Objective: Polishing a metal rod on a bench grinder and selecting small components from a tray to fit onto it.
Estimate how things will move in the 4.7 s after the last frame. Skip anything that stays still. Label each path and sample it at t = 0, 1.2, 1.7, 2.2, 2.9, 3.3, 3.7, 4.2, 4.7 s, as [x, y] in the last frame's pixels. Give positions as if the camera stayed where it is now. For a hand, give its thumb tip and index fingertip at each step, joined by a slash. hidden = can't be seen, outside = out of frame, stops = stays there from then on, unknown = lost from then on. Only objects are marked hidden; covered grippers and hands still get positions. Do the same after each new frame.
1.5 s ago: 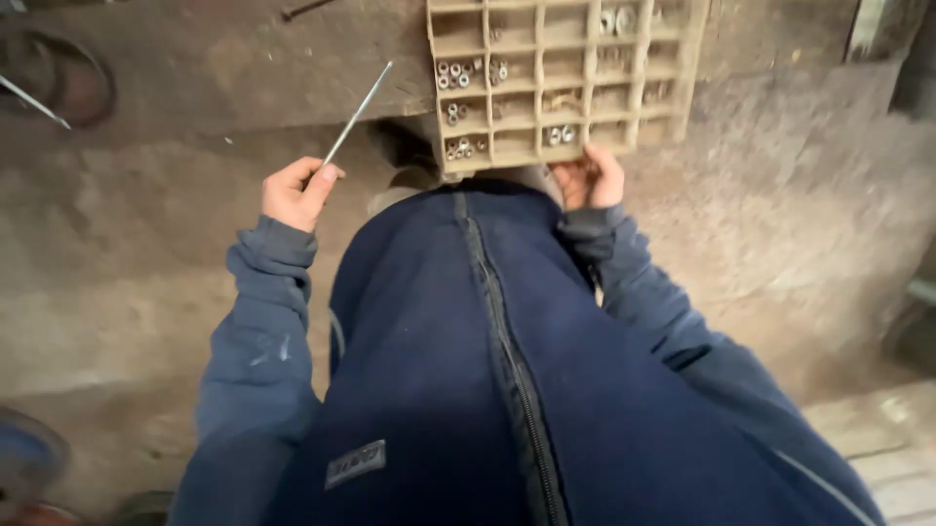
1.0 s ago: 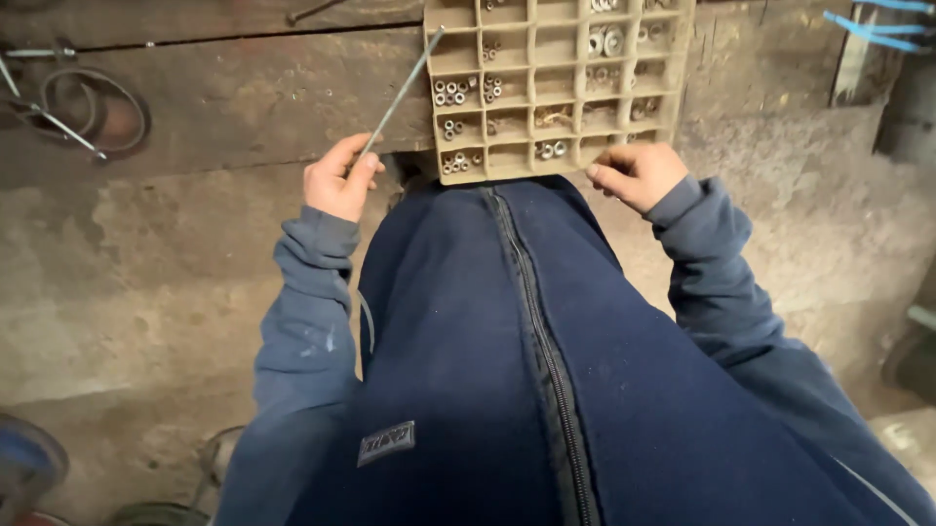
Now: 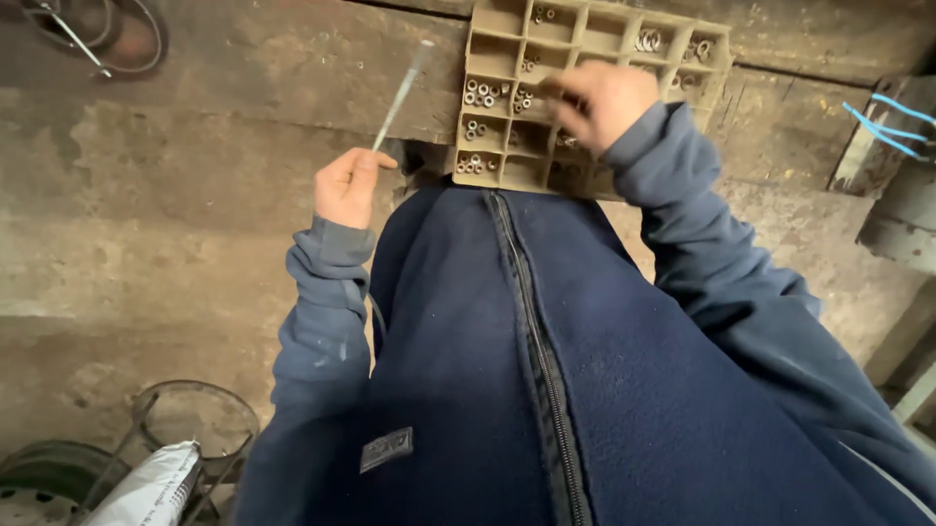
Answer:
long thin metal rod: [380, 139] [389, 146] [394, 165] [401, 171] [394, 197] [411, 190] [407, 197] [357, 184] [354, 189]
small steel nut: hidden hidden hidden hidden [513, 137] [546, 139] [511, 167] [495, 141] hidden
left hand: [375, 158]/[387, 165] [390, 162]/[397, 158] [402, 171]/[404, 162] [408, 175]/[406, 167] [406, 193]/[407, 181] [420, 194]/[421, 180] [429, 196]/[428, 183] [366, 186]/[364, 172] [367, 188]/[365, 175]
right hand: [549, 113]/[548, 89] [549, 106]/[525, 85] [549, 106]/[541, 95] [491, 141]/[496, 130] [512, 145]/[508, 125] [552, 145]/[548, 125] [519, 175]/[515, 153] [502, 149]/[497, 129] [497, 102]/[503, 92]

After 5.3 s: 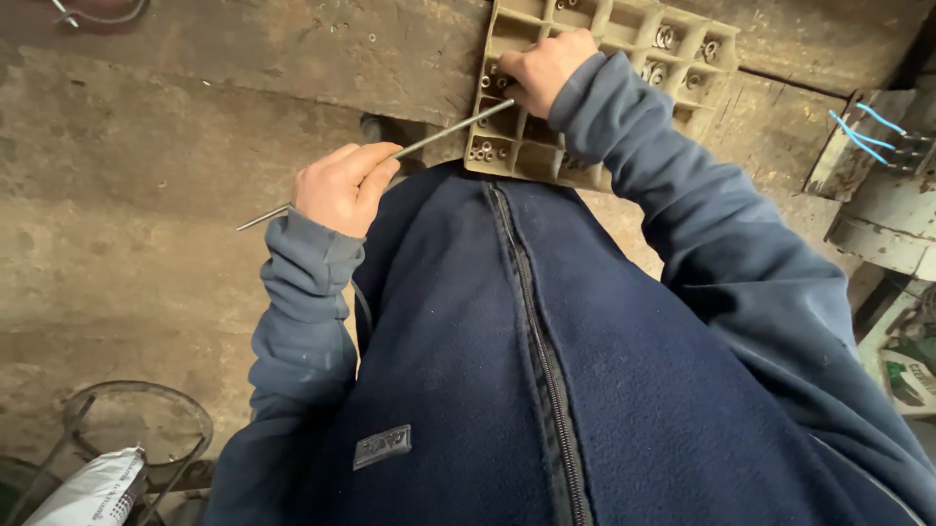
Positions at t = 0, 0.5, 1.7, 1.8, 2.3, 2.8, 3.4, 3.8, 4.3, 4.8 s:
long thin metal rod: [380, 162] [382, 161] [391, 164] [386, 165] [372, 174] [408, 172] [407, 183] [373, 168] stops
small silver nut: hidden hidden hidden hidden [497, 109] [546, 142] [525, 153] [541, 94] hidden hidden
left hand: [392, 162]/[394, 148] [392, 162]/[394, 148] [400, 166]/[399, 152] [396, 167]/[393, 154] [382, 173]/[378, 159] [425, 175]/[425, 159] [428, 188]/[426, 170] [386, 172]/[383, 154] stops
right hand: [513, 89]/[520, 72] [521, 108]/[526, 89] [505, 131]/[500, 124] [506, 127]/[508, 126] [510, 125]/[514, 110] [547, 152]/[551, 131] [529, 158]/[529, 144] [547, 93]/[550, 81] [561, 105]/[560, 92] [549, 99]/[556, 91]

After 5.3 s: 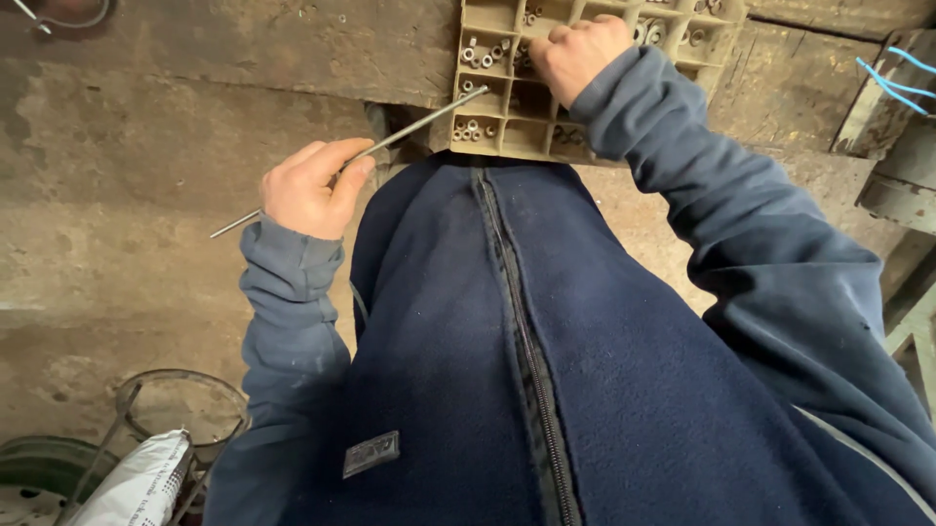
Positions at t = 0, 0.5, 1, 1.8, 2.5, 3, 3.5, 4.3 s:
long thin metal rod: [354, 158] [357, 157] [373, 154] [380, 152] [409, 159] [403, 164] [406, 176] [431, 217]
small dark hex nut: hidden hidden hidden [616, 83] [562, 117] [555, 121] [554, 132] [569, 176]
left hand: [367, 161]/[362, 142] [371, 159]/[366, 140] [387, 157]/[384, 140] [396, 155]/[393, 138] [431, 161]/[429, 147] [427, 166]/[425, 148] [425, 176]/[426, 163] [453, 222]/[450, 208]
right hand: [546, 58]/[554, 59] [546, 63]/[553, 62] [546, 63]/[546, 50] [631, 86]/[623, 66] [570, 122]/[559, 104] [567, 124]/[557, 105] [562, 131]/[553, 118] [572, 168]/[579, 172]

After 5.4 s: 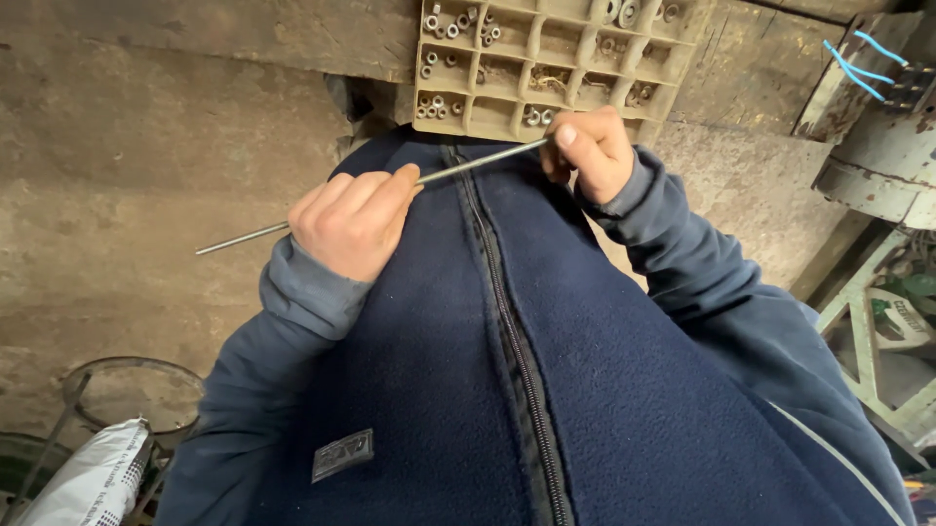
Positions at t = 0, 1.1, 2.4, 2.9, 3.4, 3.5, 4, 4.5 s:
long thin metal rod: [380, 193] [351, 218] [342, 181] [308, 198] [330, 196] [325, 199] [332, 204] [322, 179]
small dark hex nut: [551, 139] hidden hidden hidden [510, 170] [509, 169] hidden hidden
left hand: [416, 189]/[414, 168] [408, 221]/[400, 207] [387, 176]/[397, 157] [405, 191]/[410, 168] [406, 187]/[407, 172] [403, 188]/[402, 175] [417, 199]/[410, 188] [413, 177]/[398, 169]
right hand: [570, 122]/[553, 158] [536, 196]/[551, 178] [530, 145]/[548, 202] [492, 184]/[517, 201] [524, 179]/[518, 169] [534, 197]/[535, 160] [504, 193]/[520, 166] [495, 148]/[503, 178]

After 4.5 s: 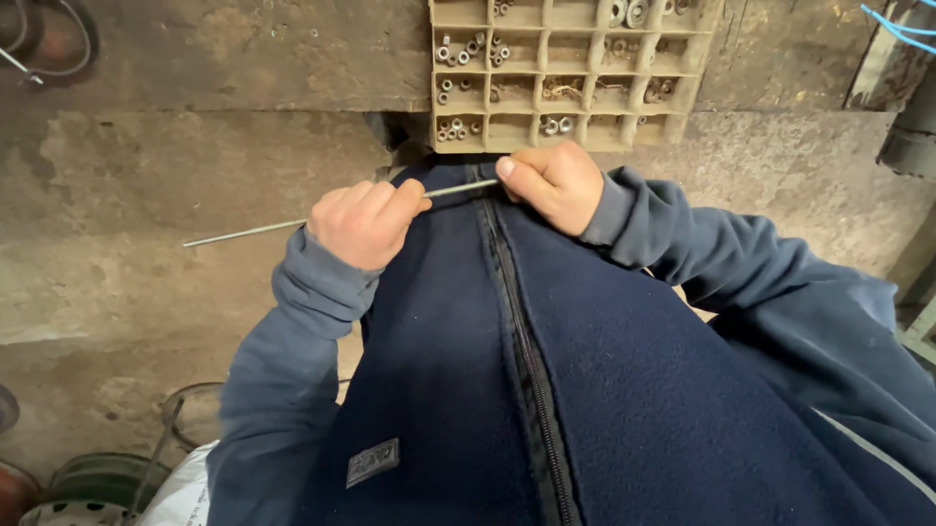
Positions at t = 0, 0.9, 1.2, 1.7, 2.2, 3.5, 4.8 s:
long thin metal rod: [348, 212] [409, 225] [381, 214] [391, 222] [295, 169] [310, 194] [306, 188]
small dark hex nut: hidden [494, 236] [501, 217] [514, 185] [527, 154] [537, 163] [538, 168]
left hand: [430, 201]/[415, 196] [424, 234]/[419, 229] [447, 216]/[428, 209] [451, 217]/[429, 217] [346, 179]/[350, 166] [395, 174]/[401, 158] [404, 181]/[417, 167]
right hand: [505, 166]/[517, 193] [516, 224]/[521, 207] [505, 197]/[545, 195] [503, 200]/[526, 185] [522, 162]/[525, 146] [523, 170]/[532, 146] [520, 186]/[526, 148]

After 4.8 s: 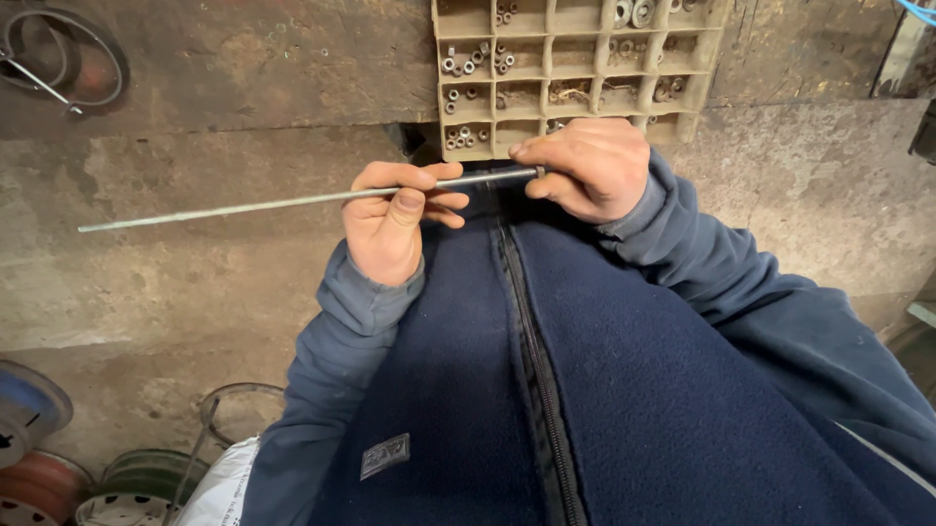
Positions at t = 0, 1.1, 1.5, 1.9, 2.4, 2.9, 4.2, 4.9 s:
long thin metal rod: [316, 199] [338, 212] [414, 196] [416, 238] [409, 240] [402, 244] [402, 247] [418, 243]
small dark hex nut: [540, 171] [543, 165] [525, 190] hidden hidden hidden hidden hidden
left hand: [409, 189]/[422, 174] [419, 201]/[433, 182] [442, 220]/[445, 191] [461, 240]/[460, 223] [460, 238]/[458, 222] [463, 241]/[455, 227] [463, 243]/[445, 244] [461, 236]/[442, 238]
right hand: [523, 189]/[528, 152] [522, 179]/[524, 151] [521, 201]/[530, 185] [542, 227]/[567, 201] [545, 221]/[548, 182] [548, 195]/[568, 212] [545, 218]/[564, 209] [536, 210]/[548, 203]

